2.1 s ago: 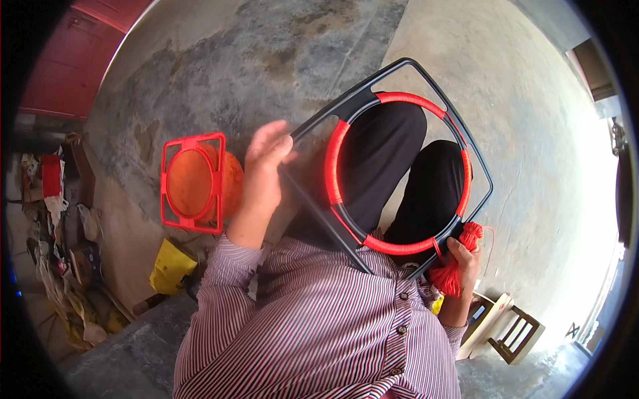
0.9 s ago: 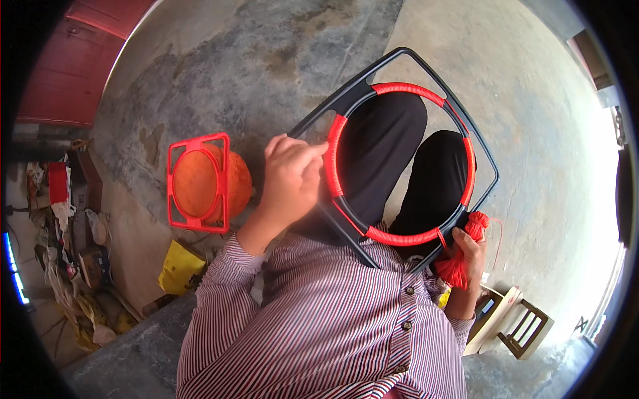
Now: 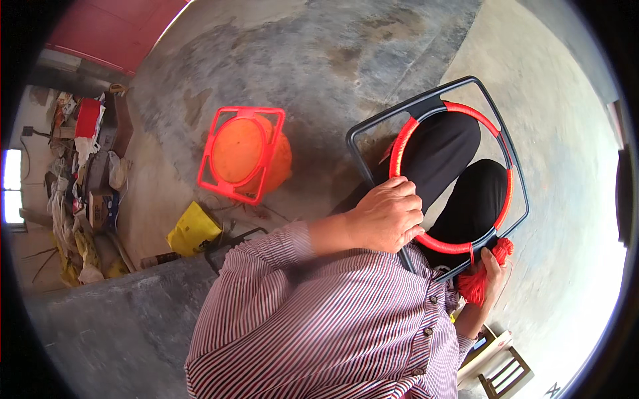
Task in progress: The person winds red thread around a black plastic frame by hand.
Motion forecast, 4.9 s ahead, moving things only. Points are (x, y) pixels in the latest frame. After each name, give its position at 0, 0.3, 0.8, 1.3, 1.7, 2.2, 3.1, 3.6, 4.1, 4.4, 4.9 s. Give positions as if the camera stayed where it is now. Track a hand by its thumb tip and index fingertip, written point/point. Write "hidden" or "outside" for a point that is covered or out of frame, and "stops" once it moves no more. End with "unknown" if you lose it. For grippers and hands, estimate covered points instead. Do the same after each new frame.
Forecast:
black plastic frame with red-wrapped ring: (447, 178) (447, 176) (446, 176) (440, 176) (445, 180) (439, 182) (423, 174) (441, 182) (442, 185) (457, 193) (442, 181)
bundle of red thread: (486, 272) (485, 270) (484, 269) (480, 262) (478, 263) (481, 276) (510, 327) (451, 286) (453, 220) (501, 245) (509, 316)
left hand: (419, 233)/(414, 223) (418, 231)/(412, 222) (419, 227)/(420, 220) (448, 220)/(450, 221) (462, 237)/(455, 245) (451, 230)/(443, 239) (449, 216)/(446, 223) (460, 207)/(465, 218) (456, 196)/(455, 202) (463, 222)/(462, 217) (469, 207)/(471, 212)
right hand: (485, 249)/(489, 254) (487, 246)/(489, 252) (485, 246)/(483, 253) (478, 242)/(483, 243) (475, 243)/(481, 247) (486, 256)/(485, 256) (505, 335)/(508, 331) (450, 283)/(466, 256) (481, 243)/(518, 225) (498, 254)/(511, 238) (527, 310)/(524, 304)

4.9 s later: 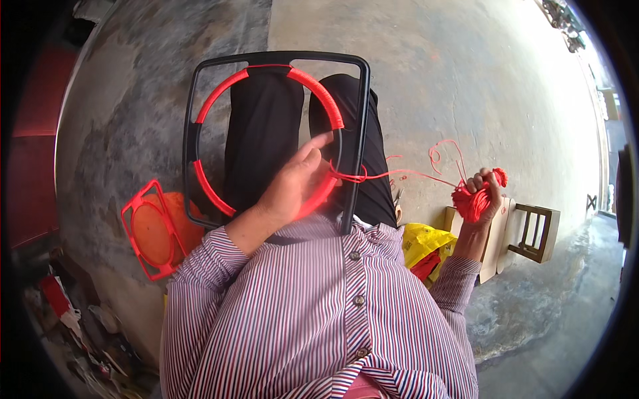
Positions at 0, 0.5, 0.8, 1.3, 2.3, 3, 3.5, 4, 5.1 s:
bundle of red thread: (476, 197) (410, 194) (397, 192) (385, 198) (450, 183) (400, 191) (337, 138) (328, 146) (403, 191)
left hand: (314, 143)/(335, 141) (321, 173)/(335, 174) (325, 172)/(328, 177) (326, 177)/(328, 184) (321, 172)/(332, 171) (323, 171)/(336, 166) (309, 165)/(316, 138) (322, 176)/(337, 165) (334, 176)/(334, 172)
right hand: (491, 177)/(484, 174) (404, 171)/(402, 181) (382, 179)/(384, 175) (364, 192)/(371, 183) (457, 160)/(457, 164) (388, 177)/(393, 172) (345, 147)/(355, 119) (364, 176)/(366, 158) (400, 180)/(403, 173)

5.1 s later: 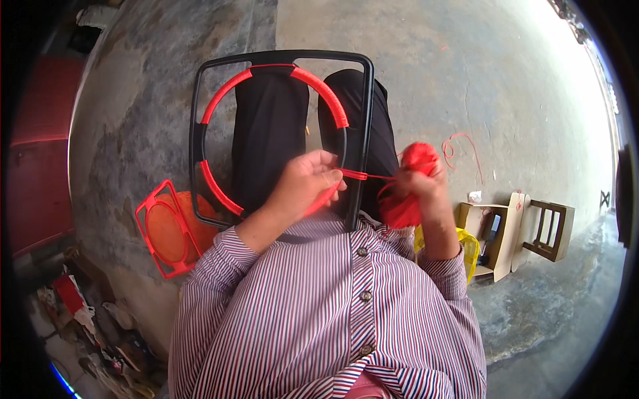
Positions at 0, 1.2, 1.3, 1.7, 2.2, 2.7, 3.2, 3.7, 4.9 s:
bundle of red thread: (409, 186) (321, 162) (320, 163) (421, 160) (472, 176) (421, 180) (386, 178) (428, 140) (479, 202)
left hand: (340, 172)/(340, 168) (305, 149)/(313, 146) (304, 152)/(313, 146) (305, 154)/(318, 149) (324, 145)/(345, 141) (331, 158)/(342, 165) (336, 167)/(341, 171) (322, 150)/(339, 153) (335, 160)/(345, 153)
right hand: (405, 174)/(409, 167) (359, 161)/(364, 122) (344, 170)/(344, 132) (440, 147)/(436, 141) (478, 166)/(478, 146) (432, 161)/(426, 162) (373, 184)/(379, 178) (415, 134)/(420, 119) (509, 178)/(489, 161)

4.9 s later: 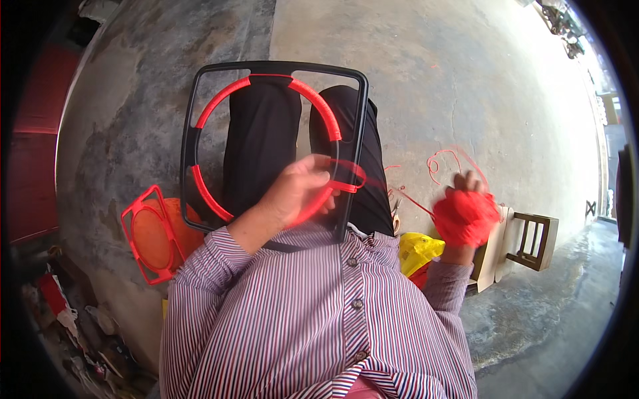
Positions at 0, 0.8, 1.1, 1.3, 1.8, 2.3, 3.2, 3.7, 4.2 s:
bundle of red thread: (464, 216) (400, 199) (505, 216) (490, 209) (363, 207) (373, 137) (378, 204) (399, 190) (375, 206)
left hand: (327, 173)/(337, 166) (332, 183)/(333, 178) (322, 166)/(334, 166) (314, 152)/(336, 160) (317, 160)/(332, 158) (312, 181)/(307, 147) (318, 163)/(338, 161) (328, 166)/(331, 176) (329, 179)/(330, 186)
right hand: (494, 193)/(476, 178) (393, 187)/(398, 181) (519, 200)/(515, 201) (509, 205)/(503, 193) (371, 176)/(377, 135) (401, 140)/(401, 126) (378, 203)/(368, 176) (397, 173)/(395, 167) (363, 204)/(368, 198)

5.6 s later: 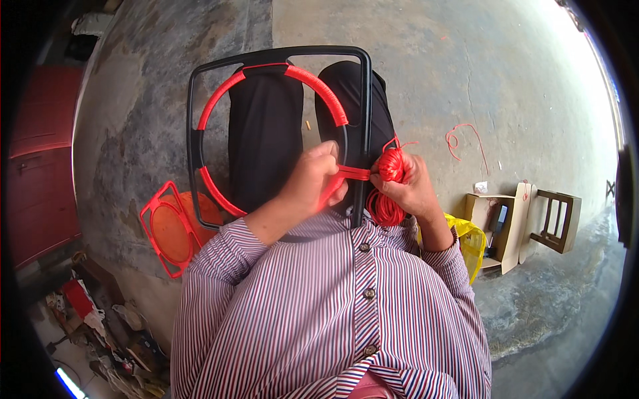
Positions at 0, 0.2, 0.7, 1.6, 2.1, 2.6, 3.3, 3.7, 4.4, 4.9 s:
bundle of red thread: (388, 184) (389, 183) (446, 151) (331, 134) (494, 188) (438, 195) (399, 194) (364, 164) (477, 150) (406, 181)
left hand: (335, 168)/(330, 167) (336, 165)/(333, 166) (329, 165)/(338, 163) (334, 163)/(345, 158) (332, 154)/(345, 143) (342, 171)/(334, 160) (312, 134)/(333, 138) (307, 136)/(326, 135) (323, 146)/(330, 138) (327, 157)/(345, 152)
right hand: (375, 181)/(381, 176) (376, 181)/(380, 176) (448, 126)/(449, 118) (370, 165)/(373, 146) (509, 171)/(496, 145) (434, 187)/(432, 172) (409, 206)/(394, 183) (379, 161)/(373, 135) (504, 142)/(492, 130) (390, 174)/(394, 170)

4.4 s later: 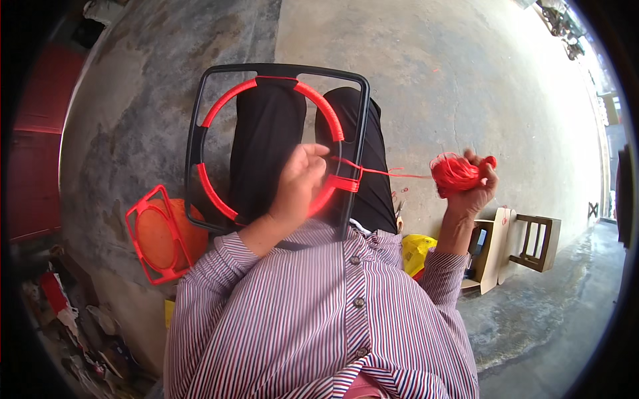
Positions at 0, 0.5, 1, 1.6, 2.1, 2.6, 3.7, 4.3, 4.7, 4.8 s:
bundle of red thread: (460, 173) (394, 199) (394, 206) (457, 216) (340, 145) (339, 144) (381, 180) (473, 200) (412, 200) (412, 210)
left hand: (321, 162)/(328, 155) (324, 172)/(340, 170) (327, 174)/(337, 174) (327, 169)/(335, 168) (315, 173)/(320, 144) (316, 169)/(319, 146) (327, 168)/(336, 160) (326, 167)/(337, 157) (330, 180)/(330, 175) (331, 181)/(329, 177)
right hand: (485, 166)/(474, 155) (380, 192)/(383, 189) (384, 194)/(387, 194) (468, 198)/(466, 198) (353, 152)/(360, 129) (380, 147)/(382, 131) (391, 176)/(387, 152) (480, 183)/(474, 175) (399, 193)/(402, 180) (400, 204)/(401, 189)

